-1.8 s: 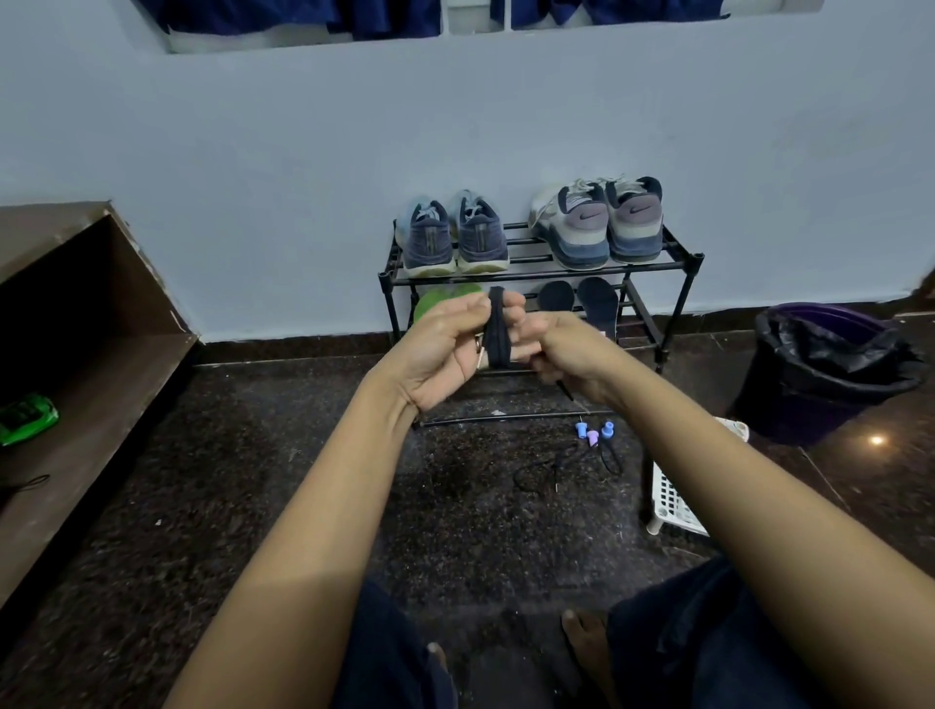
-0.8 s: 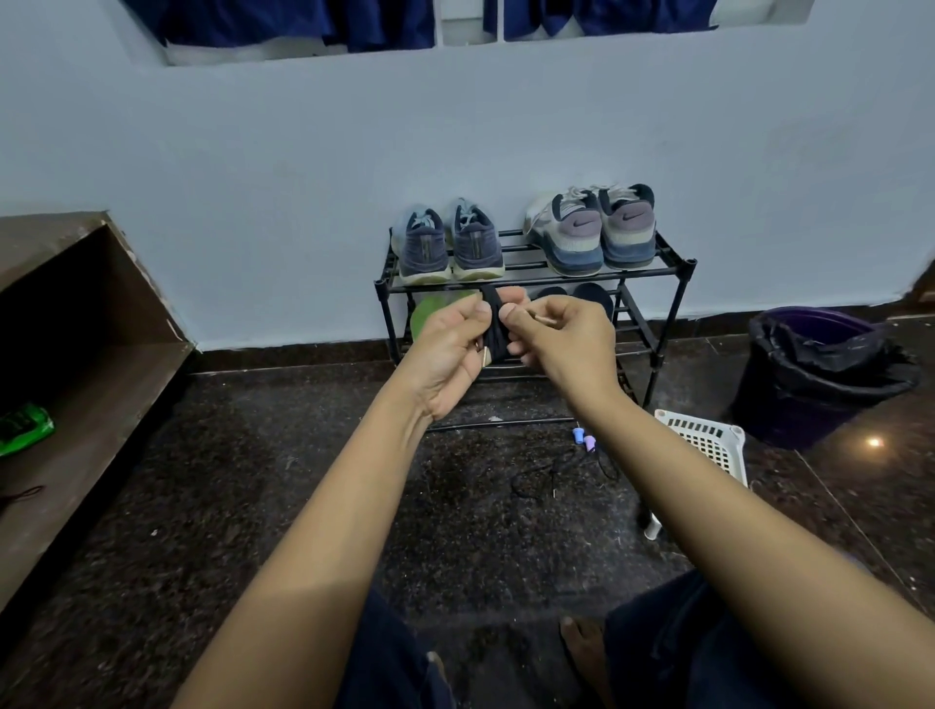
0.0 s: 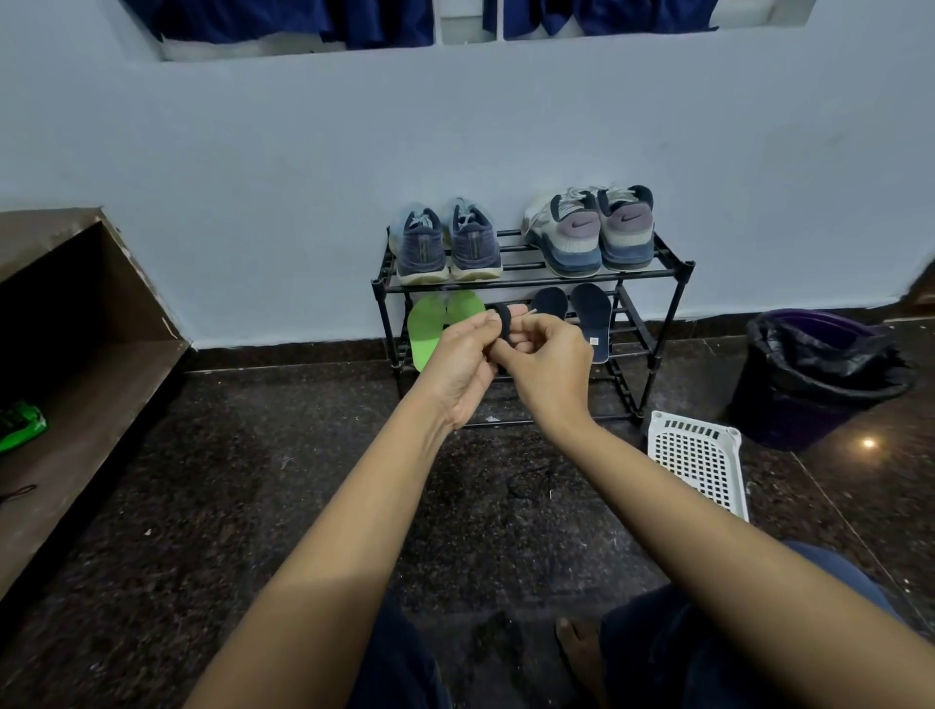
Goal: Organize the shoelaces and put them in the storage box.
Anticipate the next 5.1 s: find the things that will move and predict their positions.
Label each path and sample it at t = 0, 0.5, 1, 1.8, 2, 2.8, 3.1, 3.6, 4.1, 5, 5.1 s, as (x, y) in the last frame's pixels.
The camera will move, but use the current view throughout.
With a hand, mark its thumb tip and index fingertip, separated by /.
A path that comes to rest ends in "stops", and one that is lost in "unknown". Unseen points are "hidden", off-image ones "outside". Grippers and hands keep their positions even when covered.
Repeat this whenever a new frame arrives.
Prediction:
black shoelace: (501, 320) (515, 312) (534, 307) (592, 363) (595, 379) (638, 413) (643, 426) (660, 451) (662, 437) stops
black shoelace: (538, 477) (538, 477) (538, 477) (538, 477) (538, 477) (538, 477) (538, 477) (538, 477) (538, 477) (567, 466) (564, 460)
left hand: (500, 323)/(527, 312) (508, 307)/(523, 304) (526, 305)/(535, 303) (582, 350)/(596, 349) (588, 370)/(600, 370) (636, 413)/(649, 413) (639, 423)/(649, 427) (655, 441)/(668, 447) (629, 440)/(632, 440) (536, 442)/(538, 439) (534, 439)/(539, 431)
right hand: (493, 341)/(501, 333) (518, 330)/(518, 311) (533, 314)/(536, 302) (602, 350)/(602, 359) (604, 369)/(597, 382) (643, 420)/(634, 424) (645, 437)/(637, 437) (663, 444)/(659, 459) (673, 440)/(677, 448) (593, 470)/(593, 462) (585, 455)/(585, 450)

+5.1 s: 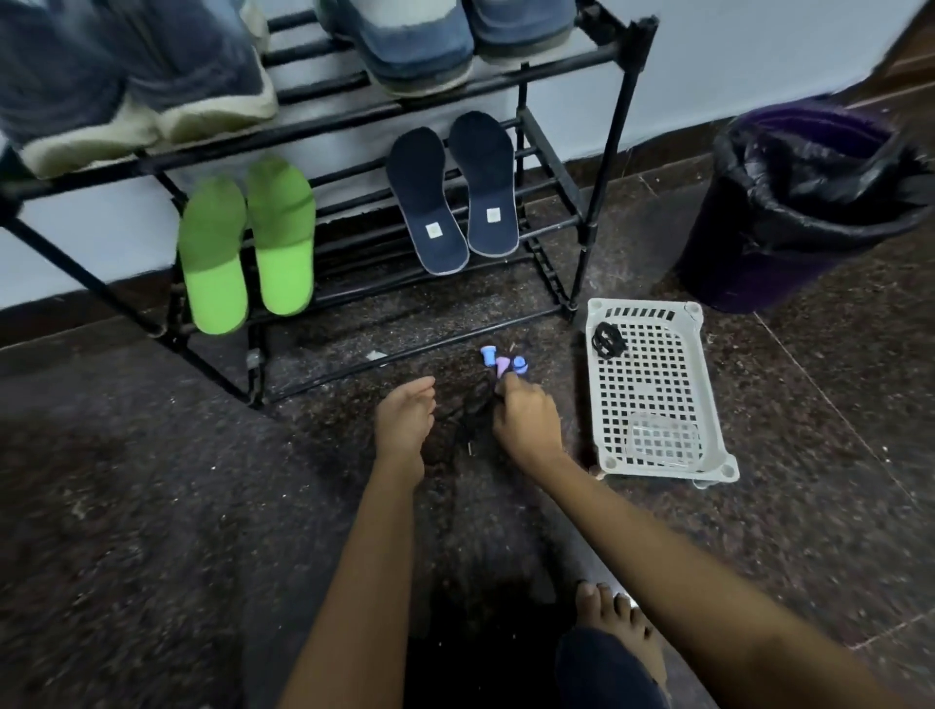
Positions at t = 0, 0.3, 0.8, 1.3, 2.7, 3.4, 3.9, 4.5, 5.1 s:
black shoelace: (479, 409) (399, 665) hidden hidden hidden hidden hidden hidden hidden
left hand: (426, 400)/(434, 384) (423, 370)/(431, 340) (355, 324)/(361, 339) (18, 468)/(111, 467) outside unknown
right hand: (507, 400)/(507, 390) (499, 344)/(496, 338) (328, 282)/(299, 273) (584, 45)/outside outside outside (47, 369)/outside (159, 517)/(44, 372) (56, 455)/outside

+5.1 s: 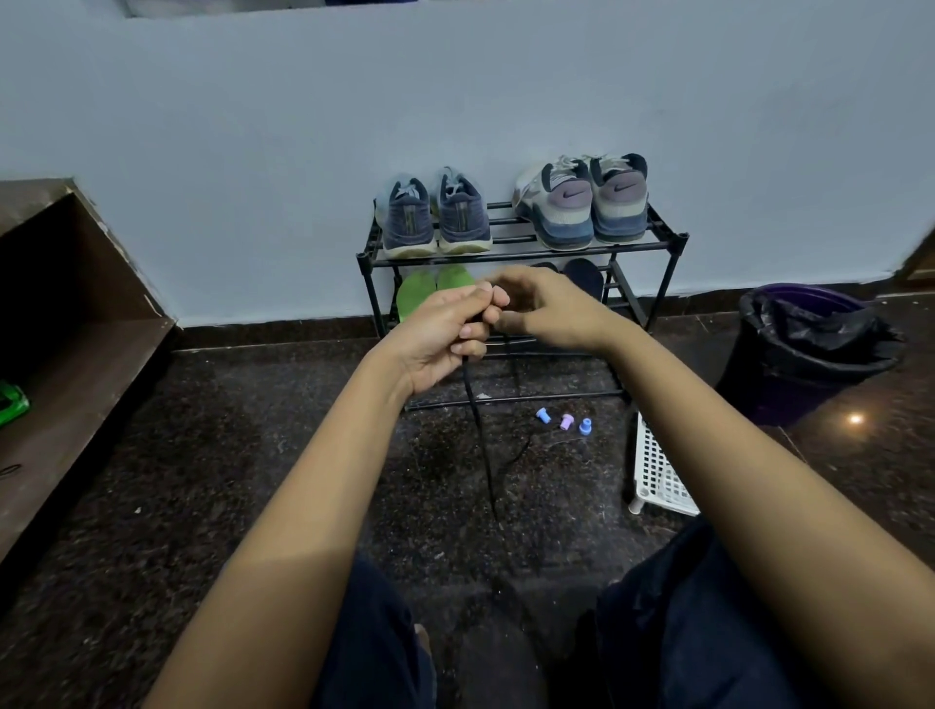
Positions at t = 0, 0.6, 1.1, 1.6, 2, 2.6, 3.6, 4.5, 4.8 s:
black shoelace: (473, 329) (489, 326) (486, 332) (499, 349) (474, 334) (506, 325) (474, 305) (429, 282) (429, 281)
left hand: (490, 288)/(502, 301) (482, 277)/(497, 287) (474, 273)/(486, 283) (470, 267)/(486, 279) (454, 280)/(479, 277) (506, 322)/(536, 336) (463, 263)/(488, 271) (403, 244)/(431, 241) (396, 242)/(426, 237)
right hand: (492, 321)/(475, 298) (482, 308)/(466, 297) (479, 316)/(467, 300) (492, 337)/(479, 350) (471, 352)/(465, 370) (538, 220)/(535, 224) (485, 338)/(471, 346) (476, 339)/(479, 350) (482, 347)/(473, 373)

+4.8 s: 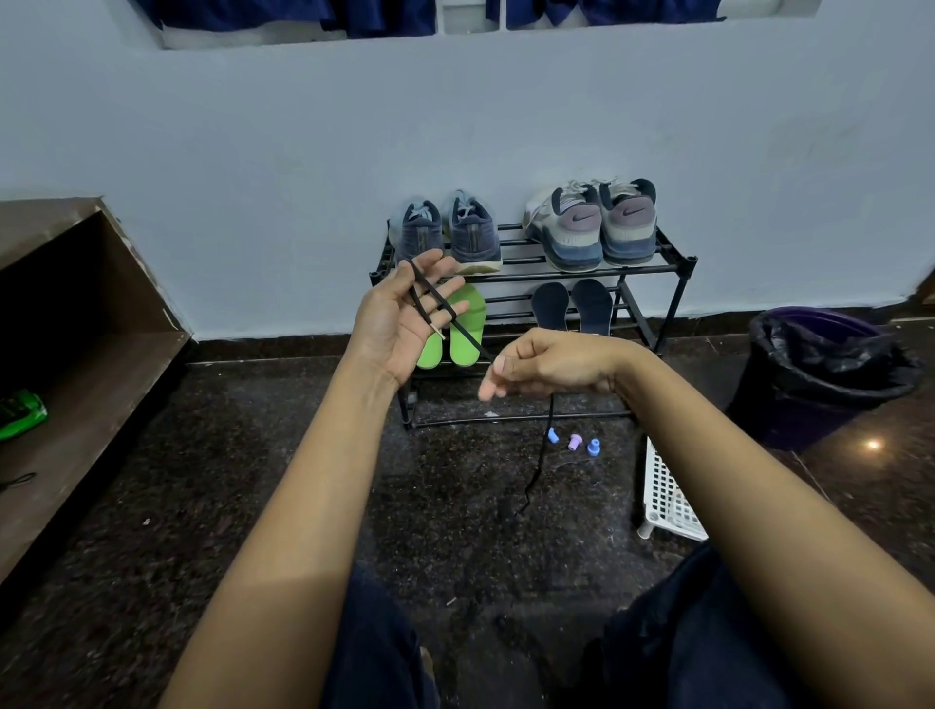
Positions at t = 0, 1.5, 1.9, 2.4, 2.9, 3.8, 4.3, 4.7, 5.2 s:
black shoelace: (441, 303) (494, 350) (483, 327) (470, 306) (503, 357) (472, 332) (473, 322) (473, 334) (497, 386)
left hand: (410, 265)/(439, 261) (502, 323)/(525, 342) (486, 298)/(506, 308) (454, 278)/(487, 279) (506, 337)/(533, 352) (475, 297)/(500, 309) (465, 286)/(497, 296) (475, 311)/(501, 321) (513, 366)/(533, 390)
right hand: (492, 367)/(483, 393) (527, 346)/(510, 301) (493, 320)/(479, 330) (479, 353)/(479, 378) (535, 270)/(537, 281) (501, 353)/(471, 320) (482, 371)/(472, 387) (498, 342)/(494, 353) (568, 250)/(567, 249)

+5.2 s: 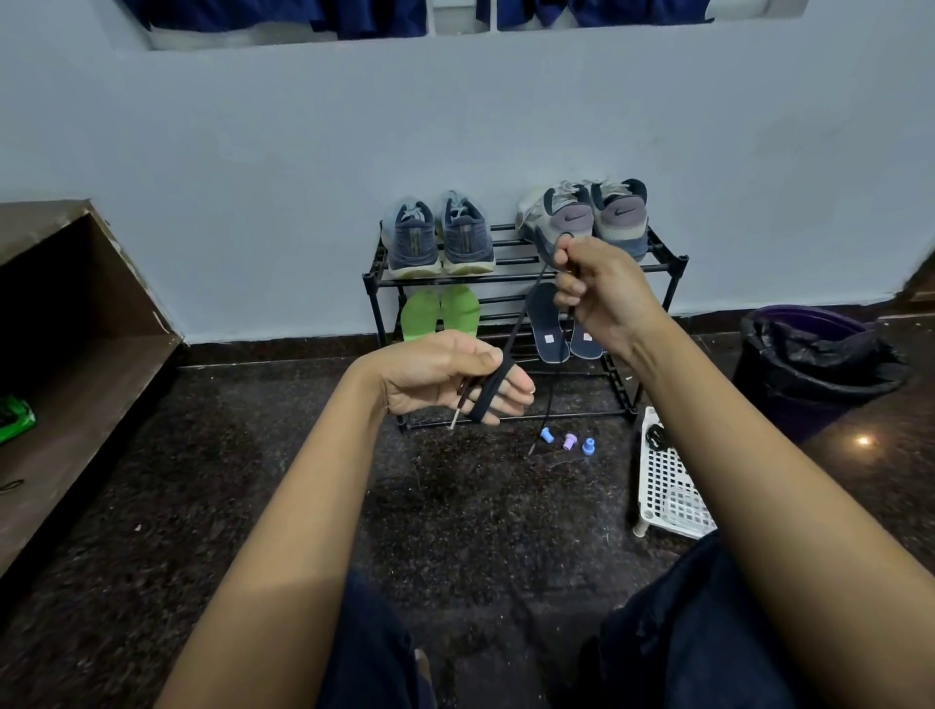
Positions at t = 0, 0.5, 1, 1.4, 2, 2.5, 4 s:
black shoelace: (491, 386) (482, 365) (465, 322) (456, 322) (491, 378) (478, 351) (506, 355)
left hand: (506, 365)/(526, 389) (501, 335)/(521, 358) (463, 288)/(489, 295) (455, 297)/(481, 303) (506, 353)/(525, 377) (496, 321)/(507, 339) (508, 332)/(536, 352)
right hand: (559, 250)/(558, 248) (515, 376)/(476, 337) (469, 375)/(466, 388) (477, 341)/(479, 363) (537, 259)/(528, 260) (523, 385)/(493, 346) (530, 260)/(527, 291)

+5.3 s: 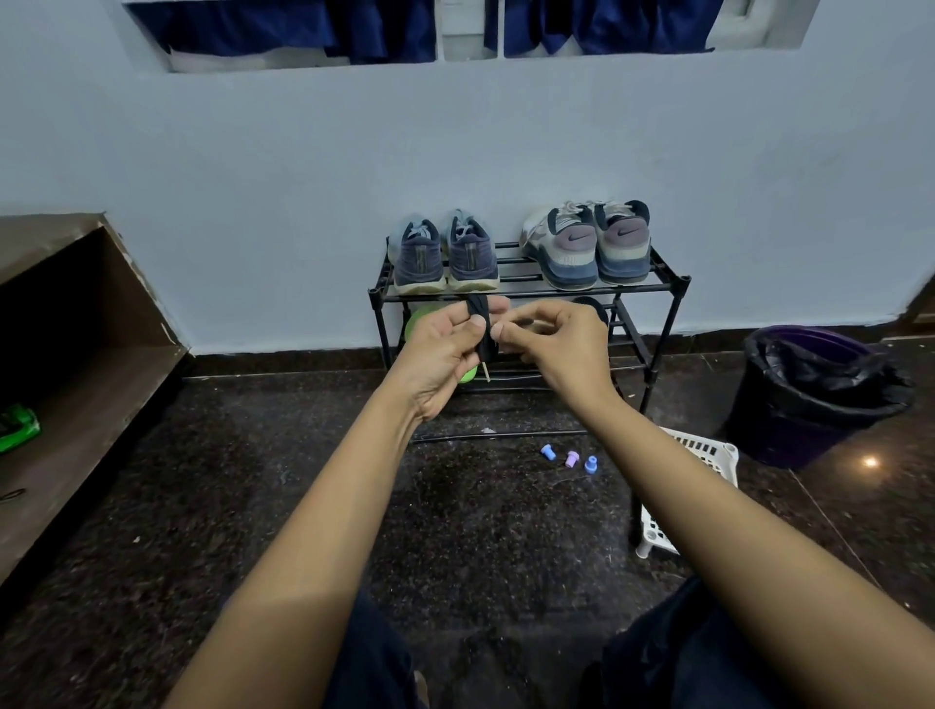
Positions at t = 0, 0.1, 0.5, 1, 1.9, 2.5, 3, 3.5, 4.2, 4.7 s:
black shoelace: (481, 325) (486, 325) (487, 322) (481, 312) (490, 318) (482, 305) (499, 312) (500, 312) (514, 318) (552, 326)
left hand: (487, 321)/(506, 307) (490, 321)/(509, 305) (494, 320)/(504, 298) (497, 321)/(503, 302) (478, 303)/(493, 301) (464, 297)/(478, 317) (487, 308)/(497, 308) (506, 323)/(518, 322) (499, 317)/(513, 323) (544, 321)/(563, 321)
right hand: (493, 326)/(497, 326) (493, 324)/(502, 316) (498, 320)/(496, 316) (481, 330)/(501, 318) (489, 318)/(491, 306) (503, 304)/(501, 311) (515, 309)/(512, 314) (511, 320)/(505, 327) (517, 334)/(509, 337) (550, 341)/(558, 332)

